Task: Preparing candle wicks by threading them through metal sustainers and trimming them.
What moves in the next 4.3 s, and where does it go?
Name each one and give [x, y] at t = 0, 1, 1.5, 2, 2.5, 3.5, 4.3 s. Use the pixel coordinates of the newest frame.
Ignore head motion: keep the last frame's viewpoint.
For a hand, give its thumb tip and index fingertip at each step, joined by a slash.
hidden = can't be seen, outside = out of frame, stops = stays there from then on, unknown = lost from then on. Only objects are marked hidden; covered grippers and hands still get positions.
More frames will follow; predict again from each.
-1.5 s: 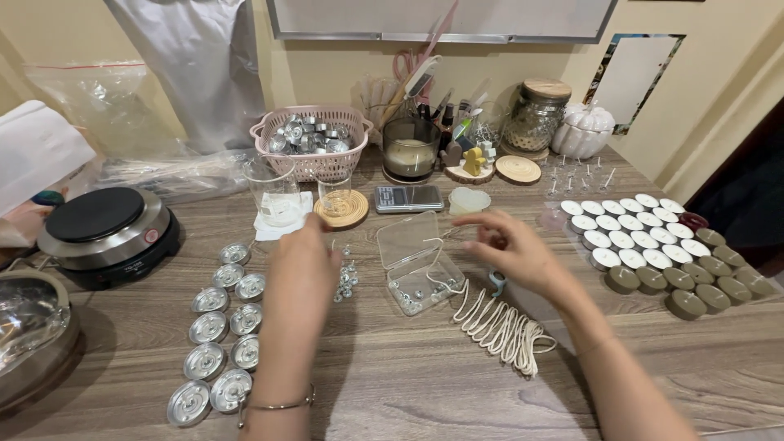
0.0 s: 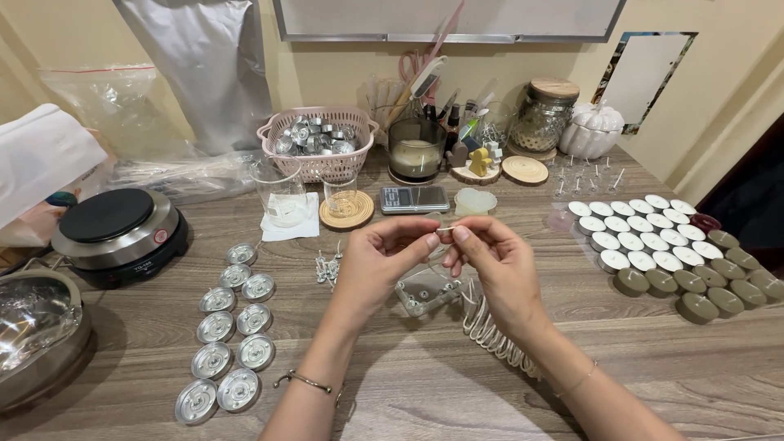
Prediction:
left hand: [432, 241]/[438, 225] [438, 250]/[441, 233] [442, 248]/[439, 228] [440, 249]/[443, 232] [429, 243]/[433, 230] [432, 249]/[433, 230] [420, 248]/[424, 237]
right hand: [461, 232]/[450, 229] [454, 239]/[446, 232] [453, 238]/[445, 233] [451, 241]/[443, 237] [445, 246]/[438, 228] [445, 249]/[436, 228] [442, 246]/[438, 240]

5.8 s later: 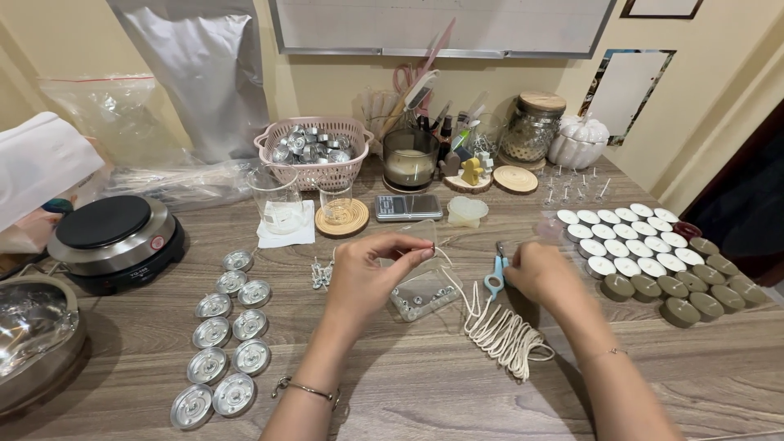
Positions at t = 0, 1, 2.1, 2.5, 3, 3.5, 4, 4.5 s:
small blue-handled scissors: [496, 271] hidden [496, 269] [504, 265] [440, 276] stops
small metal wick sustainer: [434, 249] [441, 252] [432, 242] [428, 241] [411, 227] stops
left hand: [424, 254]/[428, 245] [433, 258]/[434, 248] [425, 250]/[428, 244] [423, 248]/[426, 242] [408, 234]/[409, 227] stops
right hand: [508, 271]/[519, 267] [447, 255]/[439, 254] [499, 277]/[513, 267] [501, 284]/[521, 276] [444, 292]/[421, 288] [439, 284]/[415, 277] stops

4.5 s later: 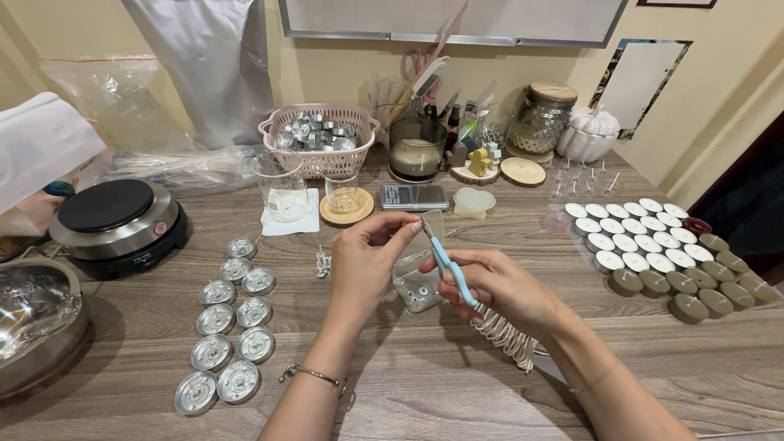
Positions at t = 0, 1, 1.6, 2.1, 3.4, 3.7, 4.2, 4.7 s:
small blue-handled scissors: [447, 263] [513, 261] hidden hidden hidden hidden hidden hidden
clear hinged plastic box: [415, 273] [415, 273] [415, 273] [444, 262] [427, 270] stops
left hand: [416, 226]/[417, 220] [357, 256]/[361, 255] [400, 253]/[392, 249] [394, 267]/[399, 272] [423, 235]/[432, 243] [424, 237]/[434, 232] [433, 246]/[437, 232] [440, 249]/[442, 233]
right hand: [450, 272]/[423, 269] [514, 269]/[521, 263] [472, 244]/[468, 247] [446, 247]/[443, 244] stops

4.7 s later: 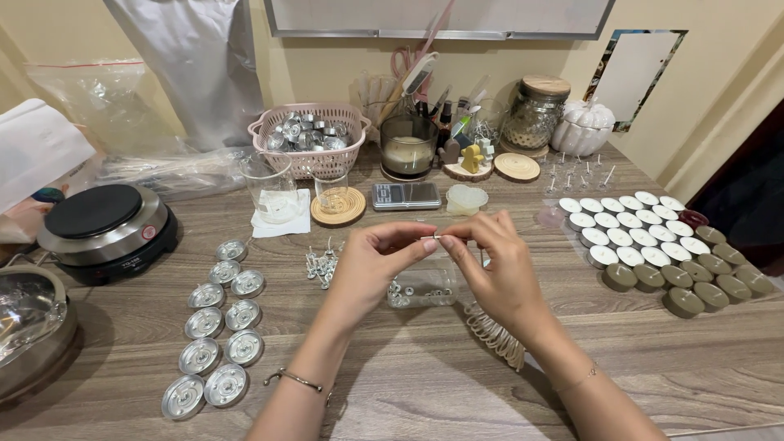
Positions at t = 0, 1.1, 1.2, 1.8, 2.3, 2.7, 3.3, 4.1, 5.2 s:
small blue-handled scissors: hidden [496, 252] [495, 250] [498, 222] [438, 265] [443, 262] [463, 236] [500, 262] hidden
small metal wick sustainer: [436, 238] [432, 236] [430, 235] [415, 221] [415, 218] [417, 221] [367, 205] hidden hidden
left hand: [433, 247]/[436, 231] [425, 244]/[427, 235] [425, 243]/[427, 236] [412, 229]/[414, 224] [408, 224]/[410, 218] [409, 227]/[410, 220] [366, 208]/[366, 206] [337, 254]/[336, 250] [382, 273]/[386, 273]
right hand: [444, 243]/[442, 239] [499, 267]/[511, 268] [499, 266]/[510, 264] [497, 233]/[483, 207] [441, 279]/[416, 265] [446, 269]/[420, 266] [462, 251]/[459, 223] [502, 256]/[500, 256] [439, 245]/[435, 238]

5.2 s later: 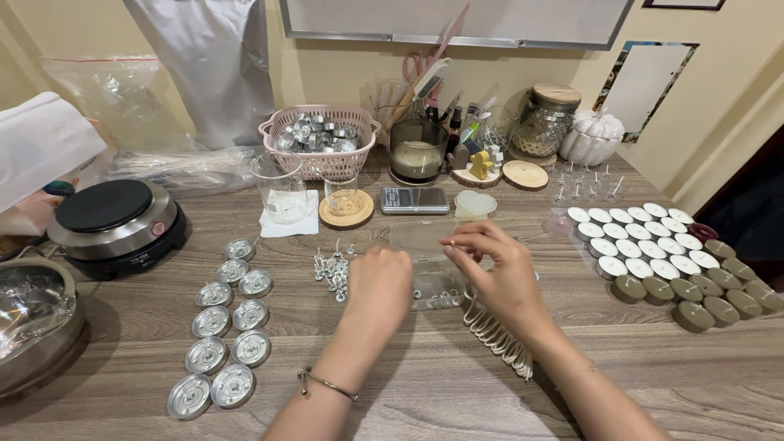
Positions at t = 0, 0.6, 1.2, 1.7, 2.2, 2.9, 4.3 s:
small blue-handled scissors: hidden hidden hidden hidden hidden [510, 269] [449, 267]
small metal wick sustainer: hidden [434, 237] [437, 241] [443, 248] [446, 247] [432, 229] [426, 219]
left hand: [390, 277]/[393, 277] [427, 238]/[436, 237] [432, 242]/[437, 241] [436, 251]/[440, 246] [439, 252]/[441, 244] [427, 235]/[430, 229] [419, 227]/[422, 220]
right hand: [447, 252]/[444, 244] [454, 251]/[451, 240] [451, 252]/[451, 242] [447, 258]/[448, 247] [451, 258]/[448, 249] [517, 272]/[529, 270] [451, 280]/[424, 267]

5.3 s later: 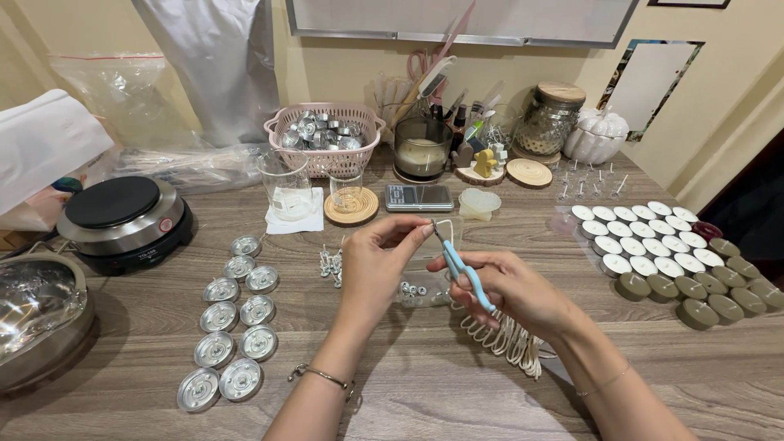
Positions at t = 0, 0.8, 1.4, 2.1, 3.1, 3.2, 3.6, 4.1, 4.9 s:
small blue-handled scissors: [458, 267] [521, 237] [513, 265] [534, 266] stops
small metal wick sustainer: [432, 223] [356, 251] hidden hidden hidden hidden hidden hidden hidden
small metal wick sustainer: hidden hidden hidden hidden [430, 233] [434, 235] [435, 238] [436, 243] [447, 251]
left hand: [426, 229]/[427, 223] [352, 253]/[348, 254] [377, 239]/[373, 241] [391, 286]/[392, 283] [426, 235]/[430, 239] [428, 236]/[436, 241] [430, 235]/[439, 242] [432, 241]/[435, 245] [444, 255]/[449, 250]
right hand: [458, 279]/[432, 267] [515, 254]/[521, 233] [511, 272]/[523, 268] [428, 288]/[439, 274] [455, 247]/[446, 238] [456, 247]/[450, 239] [448, 256]/[456, 252] [447, 262]/[451, 255] [452, 259]/[454, 269]

